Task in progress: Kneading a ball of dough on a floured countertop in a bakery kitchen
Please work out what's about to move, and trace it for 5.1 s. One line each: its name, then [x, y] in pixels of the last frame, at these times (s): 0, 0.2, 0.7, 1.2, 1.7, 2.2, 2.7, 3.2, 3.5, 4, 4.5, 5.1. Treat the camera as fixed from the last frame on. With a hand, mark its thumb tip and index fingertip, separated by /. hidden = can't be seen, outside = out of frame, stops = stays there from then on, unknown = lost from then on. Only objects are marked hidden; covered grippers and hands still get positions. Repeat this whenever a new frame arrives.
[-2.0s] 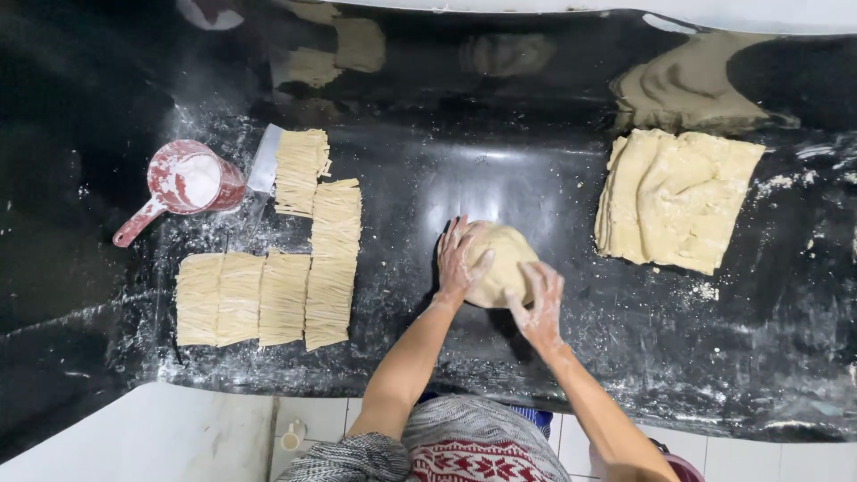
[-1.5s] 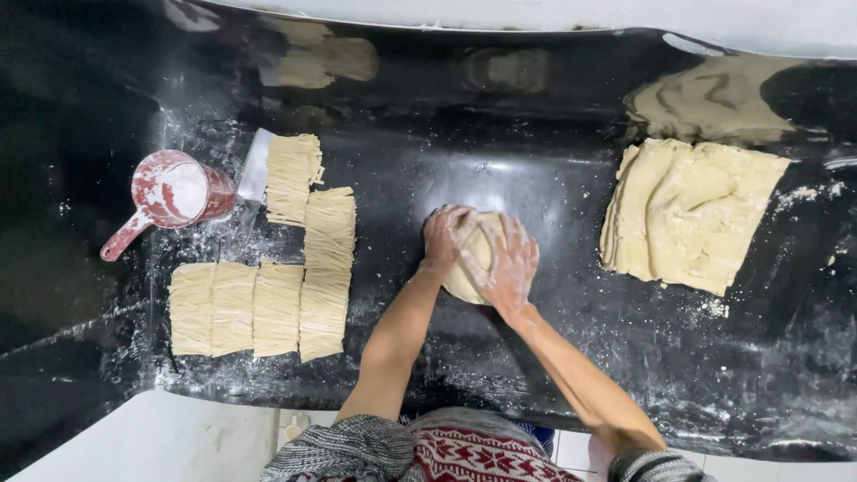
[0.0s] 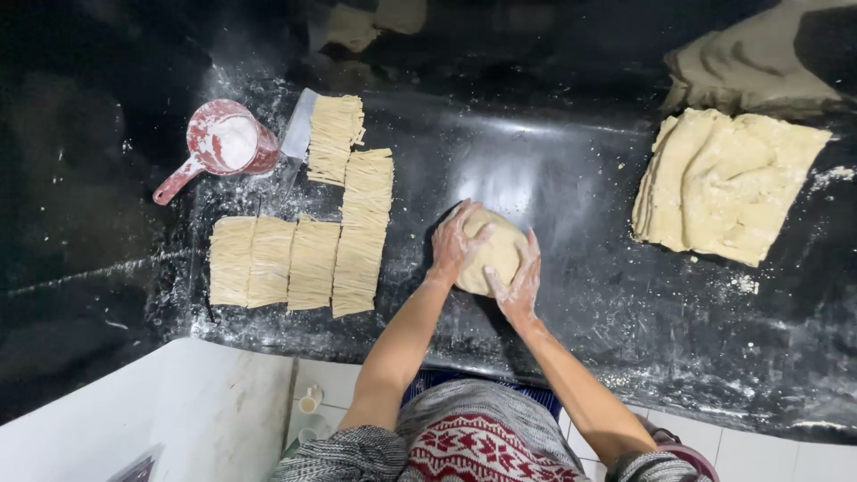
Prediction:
ball of dough: [489, 252] [478, 237] [491, 211] [509, 266] [488, 222] [486, 208] [505, 259] [495, 204] [499, 190] [512, 247] [499, 271] [505, 240]
left hand: [492, 227]/[480, 203] [481, 195]/[479, 186] [457, 172]/[460, 180] [522, 292]/[507, 252] [462, 195]/[469, 178] [447, 186]/[456, 175] [534, 287]/[532, 256] [501, 180]/[501, 159] [497, 150]/[492, 141] [495, 237]/[488, 223] [486, 255]/[486, 244] [485, 205]/[483, 207]
right hand: [485, 268]/[517, 240] [477, 232]/[506, 204] [486, 176]/[494, 160] [522, 305]/[540, 275] [476, 228]/[508, 184] [477, 193]/[495, 160] [520, 326]/[533, 286] [505, 194]/[532, 174] [506, 162]/[527, 144] [526, 268]/[538, 247] [520, 269]/[528, 241] [520, 201]/[519, 190]

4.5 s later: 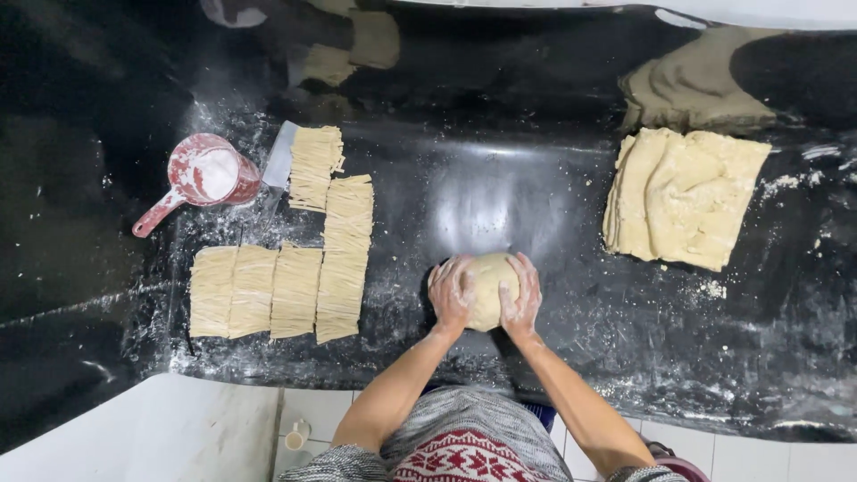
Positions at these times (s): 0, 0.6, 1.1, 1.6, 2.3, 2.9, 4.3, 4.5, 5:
ball of dough: [483, 289] [488, 259] [497, 295] [488, 278] [484, 230] [495, 272] [477, 238] [477, 238] [484, 293]
left hand: [470, 274]/[470, 263] [466, 226]/[465, 228] [492, 300]/[488, 287] [496, 262]/[489, 240] [459, 193]/[452, 199] [480, 257]/[478, 238] [447, 200]/[450, 195] [444, 200]/[448, 196] [464, 232]/[459, 252]
right hand: [502, 286]/[509, 259] [500, 220]/[498, 210] [518, 308]/[539, 286] [491, 289]/[526, 260] [489, 186]/[493, 181] [528, 285]/[528, 258] [485, 195]/[485, 191] [485, 196]/[485, 189] [501, 310]/[505, 286]

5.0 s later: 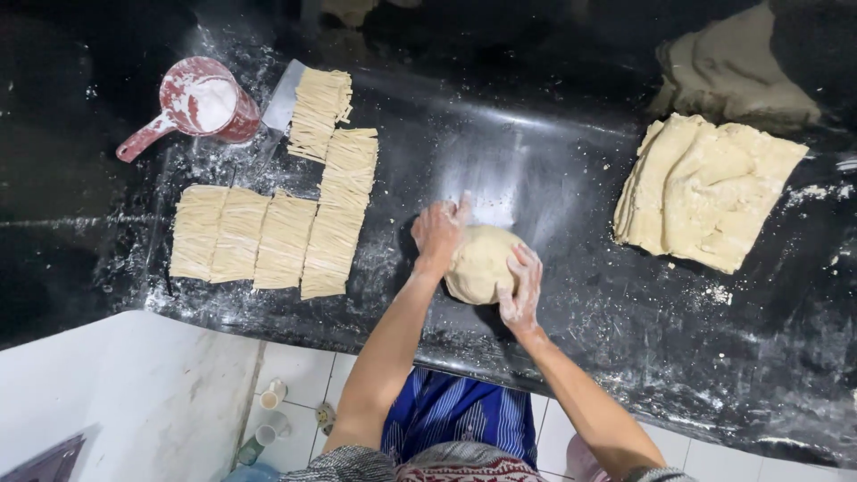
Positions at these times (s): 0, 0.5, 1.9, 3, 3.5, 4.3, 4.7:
ball of dough: [482, 264] [497, 281] [477, 257] [482, 221] [493, 232] [486, 195] [482, 189]
left hand: [469, 197]/[460, 219] [474, 269]/[480, 252] [481, 229]/[474, 210] [456, 197]/[457, 184] [503, 227]/[481, 199] [479, 154]/[469, 155] [470, 141]/[461, 151]
right hand: [499, 282]/[506, 258] [524, 252]/[514, 241] [490, 255]/[521, 234] [517, 194]/[518, 185] [520, 237]/[544, 226] [508, 158]/[518, 156] [507, 147]/[512, 151]

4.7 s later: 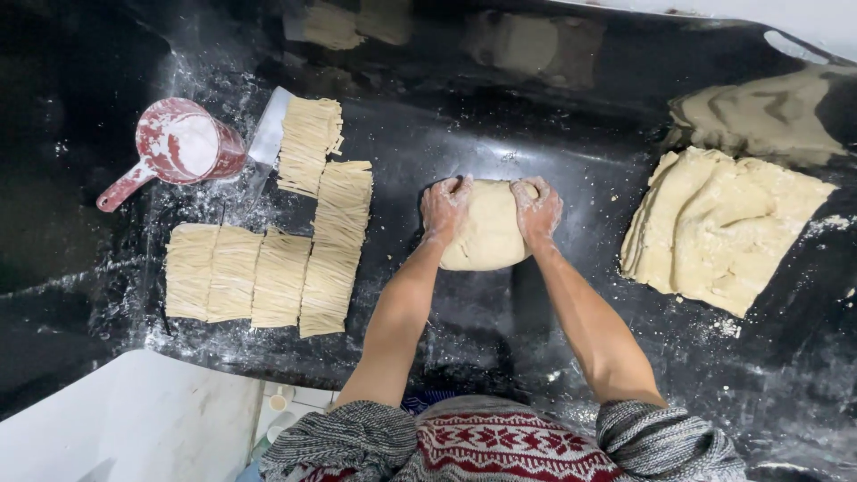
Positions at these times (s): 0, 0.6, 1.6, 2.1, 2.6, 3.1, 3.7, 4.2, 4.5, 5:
ball of dough: [486, 225] [476, 290] [508, 251] [498, 259] [507, 234] [507, 207] [510, 234] [520, 289] [509, 289] [499, 246]
left hand: [473, 176]/[464, 181] [435, 261]/[440, 273] [489, 205]/[490, 220] [492, 230]/[478, 216] [518, 240]/[490, 198] [512, 169]/[496, 143] [516, 207]/[490, 199] [520, 265]/[508, 248] [495, 281]/[488, 261] [475, 193]/[479, 198]
right hand: [512, 182]/[519, 184] [486, 298]/[503, 262] [547, 203]/[544, 203] [515, 253]/[539, 229] [523, 225]/[546, 208] [538, 167]/[538, 165] [546, 215]/[541, 215] [570, 286]/[566, 288] [548, 268]/[540, 252] [529, 214]/[531, 204]

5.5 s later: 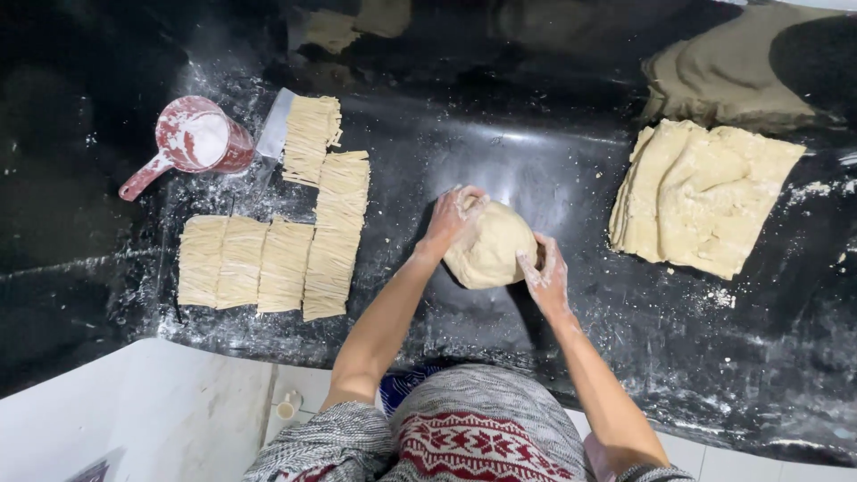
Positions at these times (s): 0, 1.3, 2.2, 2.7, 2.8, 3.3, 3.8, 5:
ball of dough: [489, 245] [478, 260] [500, 229] [486, 263] [489, 265] [477, 214] [484, 204] [460, 194]
left hand: [484, 202]/[485, 194] [467, 223]/[455, 219] [506, 187]/[487, 177] [454, 260]/[429, 243] [472, 271]/[457, 251] [472, 188]/[461, 175] [459, 171]/[442, 169] [451, 164]/[436, 151]
right hand: [517, 253]/[532, 233] [492, 231]/[488, 211] [510, 173]/[516, 183] [494, 310]/[526, 255] [477, 330]/[519, 266] [475, 217]/[499, 185] [491, 172]/[506, 163] [455, 166]/[482, 145]

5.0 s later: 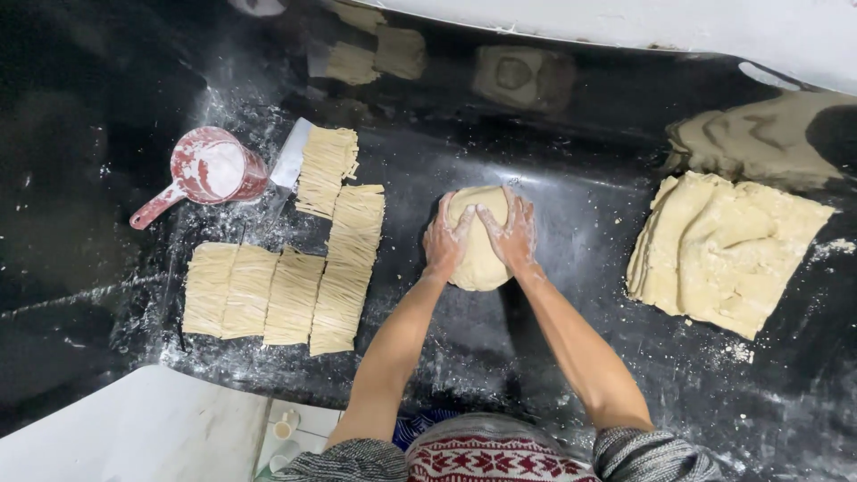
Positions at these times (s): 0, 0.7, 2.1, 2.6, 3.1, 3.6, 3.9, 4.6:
ball of dough: [479, 237] [486, 286] [491, 294] [521, 315] [511, 275] [495, 310] [496, 309] [479, 252]
left hand: [473, 208]/[456, 192] [493, 317]/[459, 300] [472, 287]/[459, 269] [526, 321]/[501, 277] [497, 231]/[494, 228] [442, 286]/[447, 278] [505, 306]/[484, 267] [459, 191]/[456, 194]
right hand: [476, 209]/[502, 186] [522, 295]/[536, 264] [516, 263]/[527, 243] [528, 311]/[558, 287] [514, 227]/[519, 219] [473, 305]/[465, 292] [500, 352]/[506, 327] [485, 227]/[496, 210]

